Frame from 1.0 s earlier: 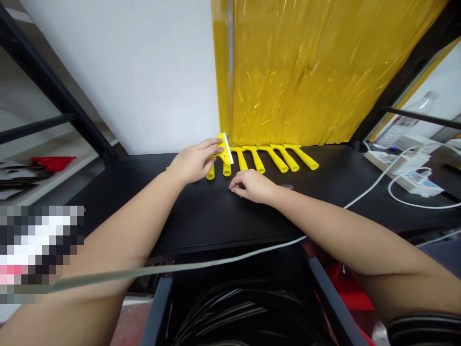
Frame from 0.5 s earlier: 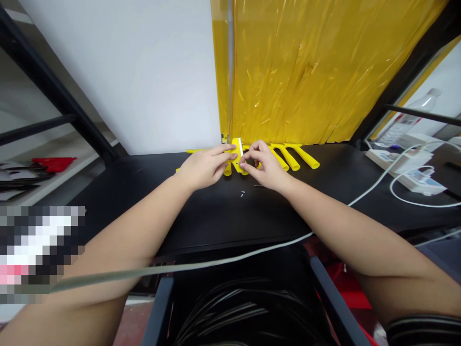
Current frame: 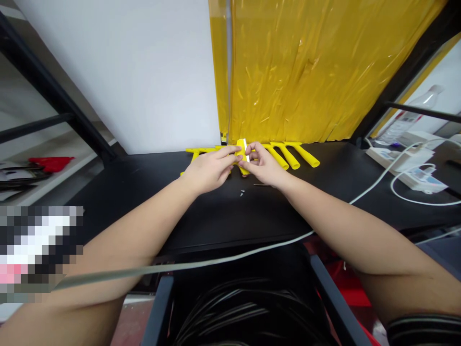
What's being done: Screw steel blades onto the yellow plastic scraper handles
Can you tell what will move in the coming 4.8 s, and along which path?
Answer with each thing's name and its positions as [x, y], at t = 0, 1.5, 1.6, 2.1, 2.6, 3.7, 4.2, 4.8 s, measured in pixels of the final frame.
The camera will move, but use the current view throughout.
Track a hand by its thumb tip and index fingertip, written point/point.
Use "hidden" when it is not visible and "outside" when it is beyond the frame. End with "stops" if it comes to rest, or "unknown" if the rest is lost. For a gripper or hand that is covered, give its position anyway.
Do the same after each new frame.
yellow scraper with steel blade: [230, 159] [211, 163] [211, 162] [219, 168] [220, 170] [221, 173] [226, 175] [226, 176]
small silver screw: [243, 190] [241, 190] [240, 185] [247, 155] stops
left hand: [230, 166]/[240, 161] [223, 147]/[215, 140] [223, 147]/[215, 140] [233, 155]/[224, 147] [235, 158]/[226, 149] [235, 159]/[226, 150] [241, 162]/[230, 153] [242, 168]/[237, 158]
right hand: [236, 164]/[246, 156] [243, 189]/[241, 193] [243, 184]/[241, 187] [248, 155]/[248, 155] [246, 156]/[248, 154] [246, 156]/[249, 157] stops

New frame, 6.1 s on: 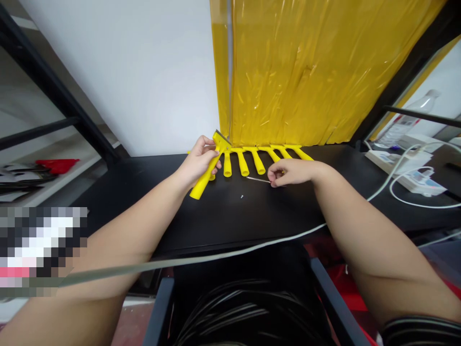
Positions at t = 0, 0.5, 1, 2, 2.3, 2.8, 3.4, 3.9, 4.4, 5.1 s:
small screwdriver: [267, 181] [258, 165] [257, 166] [257, 157] stops
right hand: [272, 186]/[275, 184] [253, 169]/[256, 169] [253, 169]/[255, 170] [253, 158]/[257, 159] [254, 156]/[257, 156] [252, 154]/[255, 168] [253, 156]/[256, 162] [253, 158]/[258, 157] [254, 156]/[258, 157] [251, 149]/[260, 163]

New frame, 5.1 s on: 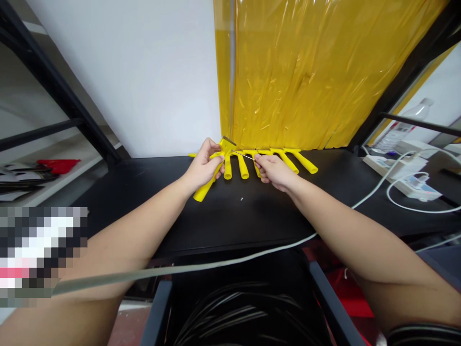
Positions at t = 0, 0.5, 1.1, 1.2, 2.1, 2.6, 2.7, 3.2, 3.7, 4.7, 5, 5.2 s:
small screwdriver: [256, 161] [256, 158] [255, 157] [255, 158] [256, 158] [256, 156] [256, 157] [256, 158] [256, 160] [256, 161] [256, 162] [256, 170]
right hand: [251, 152]/[259, 167] [251, 157]/[257, 166] [255, 155]/[256, 165] [254, 157]/[257, 163] [250, 159]/[258, 161] [251, 158]/[259, 161] [253, 154]/[259, 166] [254, 153]/[259, 169] [253, 152]/[260, 168] [248, 161]/[257, 172] [251, 162]/[255, 167] [254, 176]/[256, 175]

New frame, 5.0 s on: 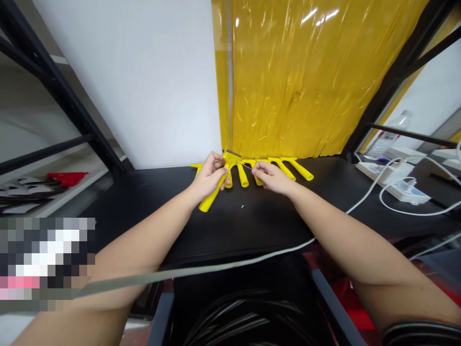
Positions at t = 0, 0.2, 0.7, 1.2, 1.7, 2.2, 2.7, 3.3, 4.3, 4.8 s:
yellow scraper with steel blade: [219, 183] [217, 179] [218, 181] [226, 191] [226, 193] [222, 187] [223, 188] [223, 189] [228, 197] [228, 196]
small screwdriver: [256, 171] [256, 178] [247, 201] [263, 169] [260, 175] [251, 199] [252, 197] [250, 199] [257, 174] [259, 172]
small silver screw: [243, 207] [243, 207] [242, 207] [246, 173] [246, 203] [249, 207] [250, 205] [249, 201] [244, 177] [244, 177]
left hand: [230, 168]/[222, 162] [227, 167]/[219, 160] [228, 169]/[220, 162] [240, 177]/[233, 171] [239, 178]/[233, 172] [231, 175]/[228, 168] [232, 177]/[232, 170] [232, 177]/[231, 170] [242, 185]/[238, 178] [242, 185]/[239, 178]
right hand: [251, 171]/[255, 175] [254, 184]/[256, 183] [246, 207]/[245, 210] [243, 174]/[247, 173] [246, 179]/[247, 179] [252, 210]/[250, 210] [254, 205]/[254, 206] [256, 203]/[253, 204] [244, 178]/[249, 177] [241, 177]/[252, 176]

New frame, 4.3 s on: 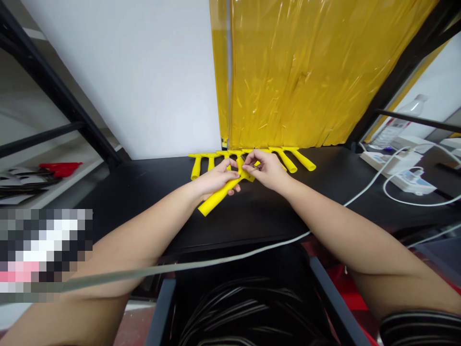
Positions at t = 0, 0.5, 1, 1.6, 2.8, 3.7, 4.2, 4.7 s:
yellow scraper with steel blade: [226, 188] [227, 187] [220, 176] [221, 176] [216, 177] stops
left hand: [241, 175]/[237, 168] [241, 176]/[237, 169] [228, 164]/[224, 157] stops
right hand: [243, 168]/[248, 167] [240, 167]/[251, 166] [251, 161]/[250, 162] [254, 164]/[254, 163] [249, 160]/[251, 160] [248, 158]/[253, 160] [249, 157]/[254, 159] [252, 153]/[255, 162]

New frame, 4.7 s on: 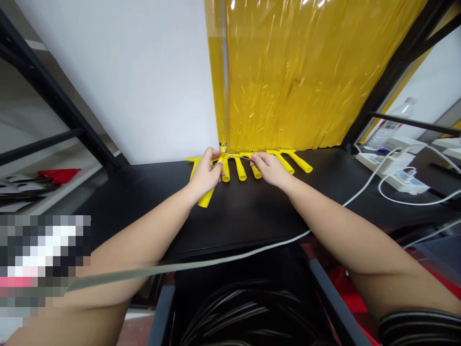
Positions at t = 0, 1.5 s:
yellow scraper with steel blade: [213, 180] [166, 174]
small screwdriver: [254, 161] [241, 191]
left hand: [225, 165]/[220, 159] [174, 165]/[156, 159]
right hand: [249, 156]/[253, 166] [245, 191]/[246, 192]

